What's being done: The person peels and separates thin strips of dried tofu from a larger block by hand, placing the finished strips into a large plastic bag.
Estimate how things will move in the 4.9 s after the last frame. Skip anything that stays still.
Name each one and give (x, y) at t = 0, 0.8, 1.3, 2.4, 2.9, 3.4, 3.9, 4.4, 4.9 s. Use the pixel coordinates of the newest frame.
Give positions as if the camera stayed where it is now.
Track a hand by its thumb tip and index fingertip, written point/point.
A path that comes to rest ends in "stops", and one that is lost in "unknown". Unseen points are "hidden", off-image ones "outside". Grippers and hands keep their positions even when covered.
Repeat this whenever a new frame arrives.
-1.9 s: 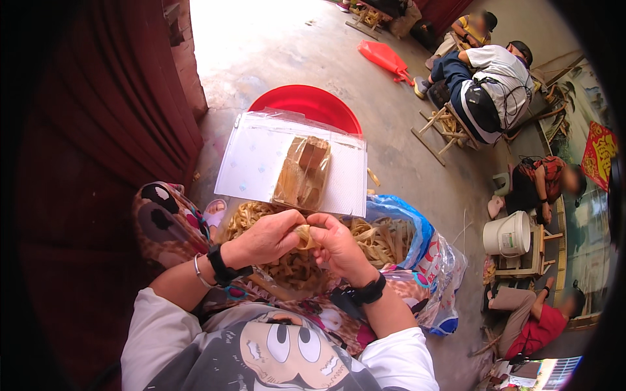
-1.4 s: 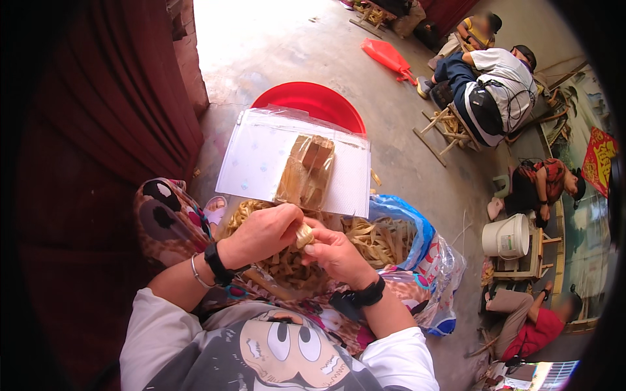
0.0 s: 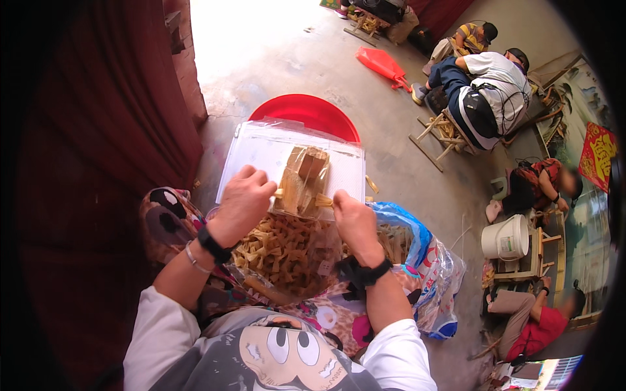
pale yellow dried tofu strip: (319, 201) (300, 237) (306, 230) (324, 230) (307, 253) (299, 249) (309, 240) (312, 247) (296, 249)
left hand: (267, 199)/(274, 193) (283, 226)/(293, 214) (263, 215)/(273, 221) (299, 241)/(310, 236) (297, 252)/(301, 243) (290, 241)/(290, 233) (291, 239)/(283, 250) (283, 225)/(284, 239) (276, 248)/(275, 244)
right hand: (333, 205)/(336, 202) (309, 238)/(303, 228) (334, 258)/(314, 250) (326, 237)/(313, 240) (308, 237)/(303, 238) (308, 251)/(298, 247) (328, 234)/(320, 231) (328, 235)/(326, 233) (318, 245)/(315, 244)

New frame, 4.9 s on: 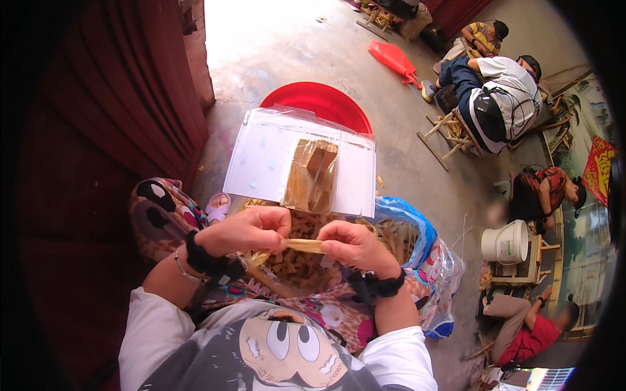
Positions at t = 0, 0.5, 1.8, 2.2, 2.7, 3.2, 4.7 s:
pale yellow dried tofu strip: (303, 245) (335, 198) (318, 241) (320, 234) (318, 261) (314, 246) (327, 234)
left hand: (282, 244)/(281, 240) (276, 199)/(291, 189) (309, 243)/(312, 235) (311, 241)/(303, 237) (307, 235)/(308, 240) (304, 246)/(302, 245) (312, 242)/(316, 237)
right hand: (326, 242)/(323, 241) (344, 210)/(344, 209) (315, 246)/(314, 232) (320, 243)/(307, 239) (331, 237)/(330, 235) (326, 238)/(324, 232) (330, 234)/(321, 229)

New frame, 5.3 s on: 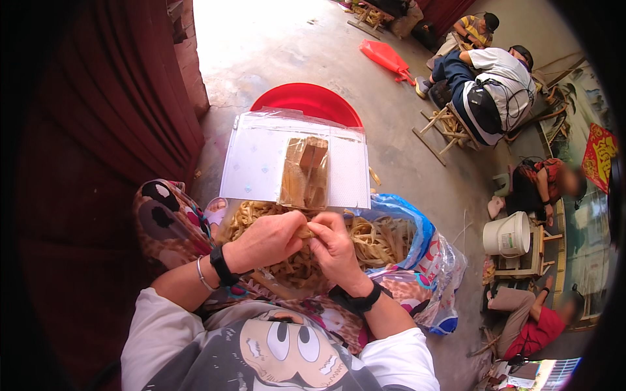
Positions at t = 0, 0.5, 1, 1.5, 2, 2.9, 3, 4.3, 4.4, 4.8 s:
pale yellow dried tofu strip: (307, 233) (309, 235) (307, 243) (307, 246) (332, 191) (315, 226) (315, 228) (298, 241) (298, 249) (315, 242)
left hand: (298, 238)/(299, 228) (302, 235)/(300, 225) (292, 217)/(292, 228) (291, 244)/(291, 243) (275, 199)/(280, 192) (304, 239)/(306, 239) (302, 237)/(303, 235) (297, 224)/(297, 229) (301, 235)/(300, 238) (295, 229)/(296, 231)
right hand: (310, 237)/(306, 223) (318, 237)/(303, 223) (328, 241)/(323, 240) (324, 241)/(316, 241) (339, 197)/(342, 204) (321, 228)/(311, 223) (324, 225)/(314, 221) (318, 233)/(317, 230) (311, 237)/(309, 232) (336, 218)/(316, 225)

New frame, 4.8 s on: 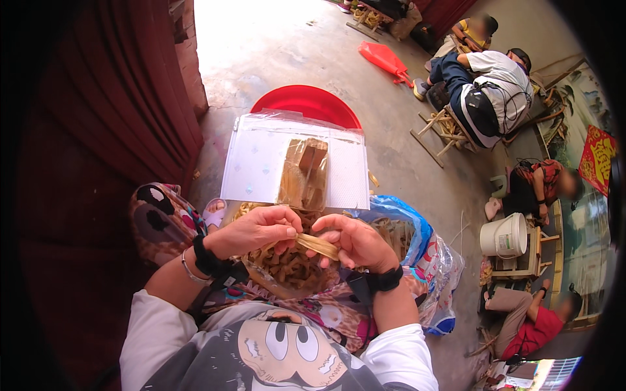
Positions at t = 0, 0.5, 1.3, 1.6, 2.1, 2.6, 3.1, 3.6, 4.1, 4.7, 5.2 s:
pale yellow dried tofu strip: (316, 245) (309, 199) hidden hidden hidden hidden hidden hidden hidden hidden hidden
long pale yellow dried tofu strip: hidden hidden hidden hidden (373, 240) (445, 224) (513, 248) (472, 150) (386, 277) (315, 202) (412, 213)
left hand: (295, 232)/(297, 234) (288, 199)/(289, 196) (263, 223)/(256, 220) (264, 243)/(251, 241) (272, 258)/(270, 250) (324, 250)/(330, 232) (324, 254)/(319, 249) (304, 239)/(303, 236) (372, 302)/(385, 289) (304, 248)/(314, 229) (360, 258)/(351, 252)
right hand: (336, 221)/(316, 228) (333, 205)/(330, 201) (414, 227)/(407, 225) (379, 241)/(378, 241) (377, 233)/(378, 232) (471, 227)/(477, 222) unknown

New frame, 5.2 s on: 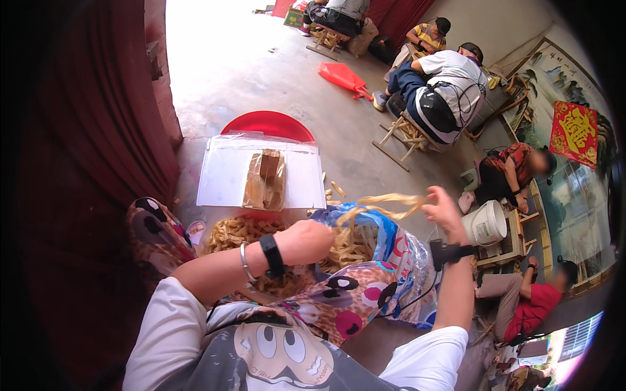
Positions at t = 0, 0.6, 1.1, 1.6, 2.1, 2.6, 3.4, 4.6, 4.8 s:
long pale yellow dried tofu strip: (367, 207) (281, 255) (268, 232) (274, 218) (269, 229) (273, 219) (267, 229) (288, 195) (268, 220)
left hand: (322, 252)/(314, 248) (241, 246)/(240, 240) (248, 219)/(256, 207) (258, 217)/(262, 230) (268, 232)/(267, 223) (265, 223)/(260, 222) (266, 215)/(269, 221) (241, 203)/(245, 196) (256, 216)/(261, 208)
right hand: (424, 202)/(425, 190) (322, 262)/(318, 261) (285, 253)/(275, 254) (275, 231)/(268, 221) (275, 229)/(270, 223) (277, 224)/(266, 222) (285, 222)/(284, 223) (295, 205)/(296, 206) (278, 227)/(276, 230)

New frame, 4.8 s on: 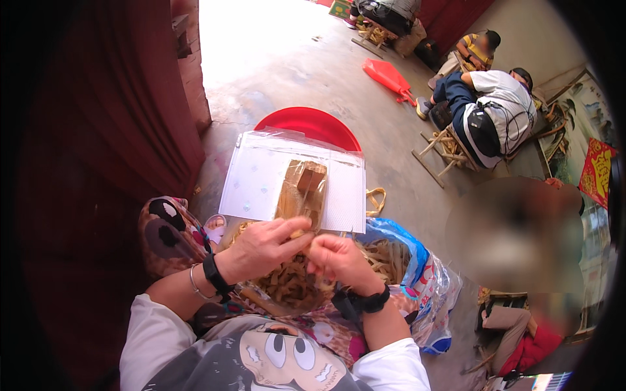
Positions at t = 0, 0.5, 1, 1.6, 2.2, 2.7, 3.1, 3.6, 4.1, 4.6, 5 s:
long pale yellow dried tofu strip: (304, 244) (322, 243) (310, 250) (300, 241) (303, 254) (323, 211) (304, 242) (297, 262) (285, 263) (296, 267) (293, 272)
left hand: (291, 239)/(299, 232) (307, 242)/(312, 241) (307, 257)/(305, 247) (293, 248)/(288, 245) (288, 253)/(288, 251) (274, 220)/(284, 214) (268, 253)/(270, 248) (285, 269)/(292, 260) (282, 248)/(288, 248) (284, 248)/(288, 249) (289, 269)/(297, 260)
right hand: (314, 253)/(310, 255) (322, 254)/(317, 240) (311, 251)/(308, 236) (309, 248)/(301, 246) (315, 252)/(311, 250) (327, 220)/(328, 222) (316, 267)/(303, 255) (303, 256)/(295, 256) (292, 275)/(282, 263) (296, 269)/(289, 256) (300, 260)/(296, 257)

